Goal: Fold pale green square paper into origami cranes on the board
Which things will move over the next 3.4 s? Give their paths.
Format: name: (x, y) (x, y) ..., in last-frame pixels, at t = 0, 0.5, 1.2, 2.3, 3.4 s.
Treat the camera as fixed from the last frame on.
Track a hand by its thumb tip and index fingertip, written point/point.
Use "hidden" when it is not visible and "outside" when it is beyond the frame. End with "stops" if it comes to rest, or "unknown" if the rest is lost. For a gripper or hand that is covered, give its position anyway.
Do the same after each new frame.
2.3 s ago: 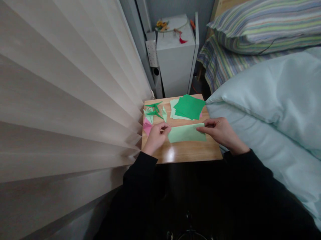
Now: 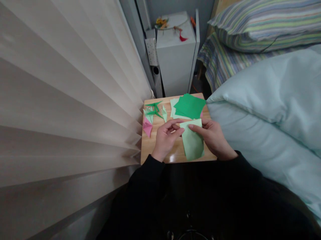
left hand: (185, 129)/(184, 122) (183, 128)/(185, 122) (180, 125)/(181, 123) (184, 127)/(183, 124) (185, 127)/(183, 123)
right hand: (187, 127)/(186, 123) (185, 129)/(183, 127) stops

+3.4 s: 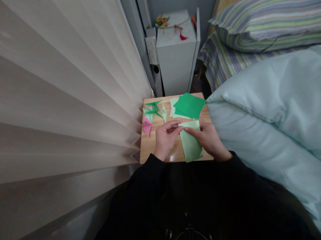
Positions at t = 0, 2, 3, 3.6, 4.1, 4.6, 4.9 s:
pale green square paper: (191, 140) (188, 142) (193, 140) (186, 144) stops
left hand: (185, 127)/(182, 123) (193, 141)/(188, 142) (192, 139)/(187, 139) (185, 129)/(185, 125) stops
right hand: (184, 128)/(184, 127) (185, 131)/(188, 134) (188, 125)/(190, 127) (185, 128)/(187, 131) (189, 126)/(188, 130) (190, 125)/(188, 130) (187, 125)/(186, 130)

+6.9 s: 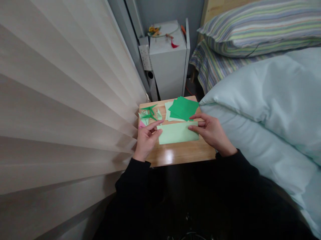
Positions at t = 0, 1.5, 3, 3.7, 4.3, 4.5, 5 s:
pale green square paper: (178, 132) (176, 141) (176, 141) (175, 141) (173, 141) (173, 141) (176, 139)
left hand: (163, 130)/(163, 121) (162, 139)/(165, 134) (171, 142)/(174, 142) (172, 148)/(173, 142) (167, 149)/(170, 143) (166, 149)/(170, 146) (178, 149)/(173, 146)
right hand: (187, 127)/(189, 121) (183, 134)/(186, 136) (179, 142)/(179, 139) (177, 148)/(179, 138) (175, 149)/(178, 137) (175, 149)/(178, 137) (178, 147)/(180, 136)

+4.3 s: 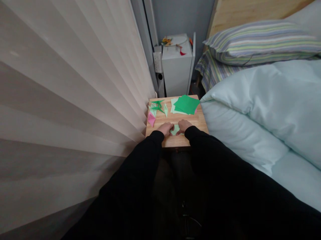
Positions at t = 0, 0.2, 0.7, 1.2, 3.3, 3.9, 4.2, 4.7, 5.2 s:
pale green square paper: (175, 129) (175, 129) (178, 128) (182, 129) (178, 129) (181, 138) (180, 134) (183, 131) (181, 126)
left hand: (170, 135)/(173, 131) (169, 135)/(172, 133) (179, 135)/(175, 134) (179, 134)/(175, 132) (176, 136)/(171, 134) (180, 136)/(176, 134) (185, 147)/(182, 133) (182, 130)/(181, 133) (177, 121)/(176, 117)
right hand: (177, 136)/(180, 127) (177, 135)/(180, 127) (179, 135)/(181, 126) (187, 136)/(189, 128) unknown

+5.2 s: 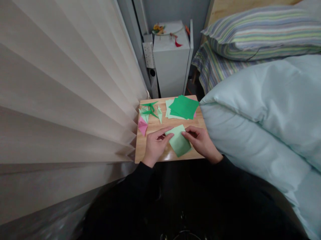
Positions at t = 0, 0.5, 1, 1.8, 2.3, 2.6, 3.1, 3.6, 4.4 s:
pale green square paper: (179, 141) (178, 138) (174, 143) (178, 144) (174, 135) (174, 134) (175, 134) (172, 134) (177, 130)
left hand: (173, 134)/(172, 128) (172, 132)/(167, 123) (176, 133)/(185, 140) (174, 132)/(193, 142) (169, 130)/(179, 128) (174, 132)/(176, 127) (171, 137)/(171, 130) (169, 135)/(169, 129) (166, 127)/(175, 127)
right hand: (180, 133)/(183, 138) (181, 130)/(184, 135) (181, 131)/(182, 135) (186, 126)/(188, 132) (179, 133)/(182, 129) (172, 140)/(176, 132) (182, 135)/(185, 138) (179, 141)/(172, 130) (177, 135)/(180, 143)

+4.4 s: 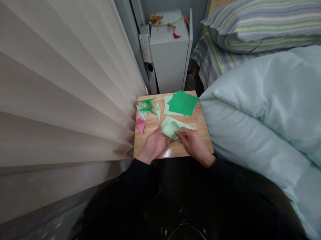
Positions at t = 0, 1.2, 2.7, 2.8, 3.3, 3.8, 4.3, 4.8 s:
pale green square paper: (176, 127) (178, 140) (180, 138) (180, 138) (180, 138) (174, 140) (173, 139) (174, 144)
left hand: (164, 124)/(173, 124) (175, 137)/(170, 135) (173, 133)/(169, 129) (173, 133)/(169, 129) (172, 134)/(169, 130) (177, 149)/(180, 142) (181, 149)/(181, 141) (177, 147)/(177, 137)
right hand: (175, 132)/(179, 140) (180, 135)/(186, 139) (182, 132)/(184, 134) (183, 132)/(184, 134) (182, 132)/(183, 134) (178, 135)/(179, 136) (183, 134)/(185, 132) (183, 132)/(185, 134)

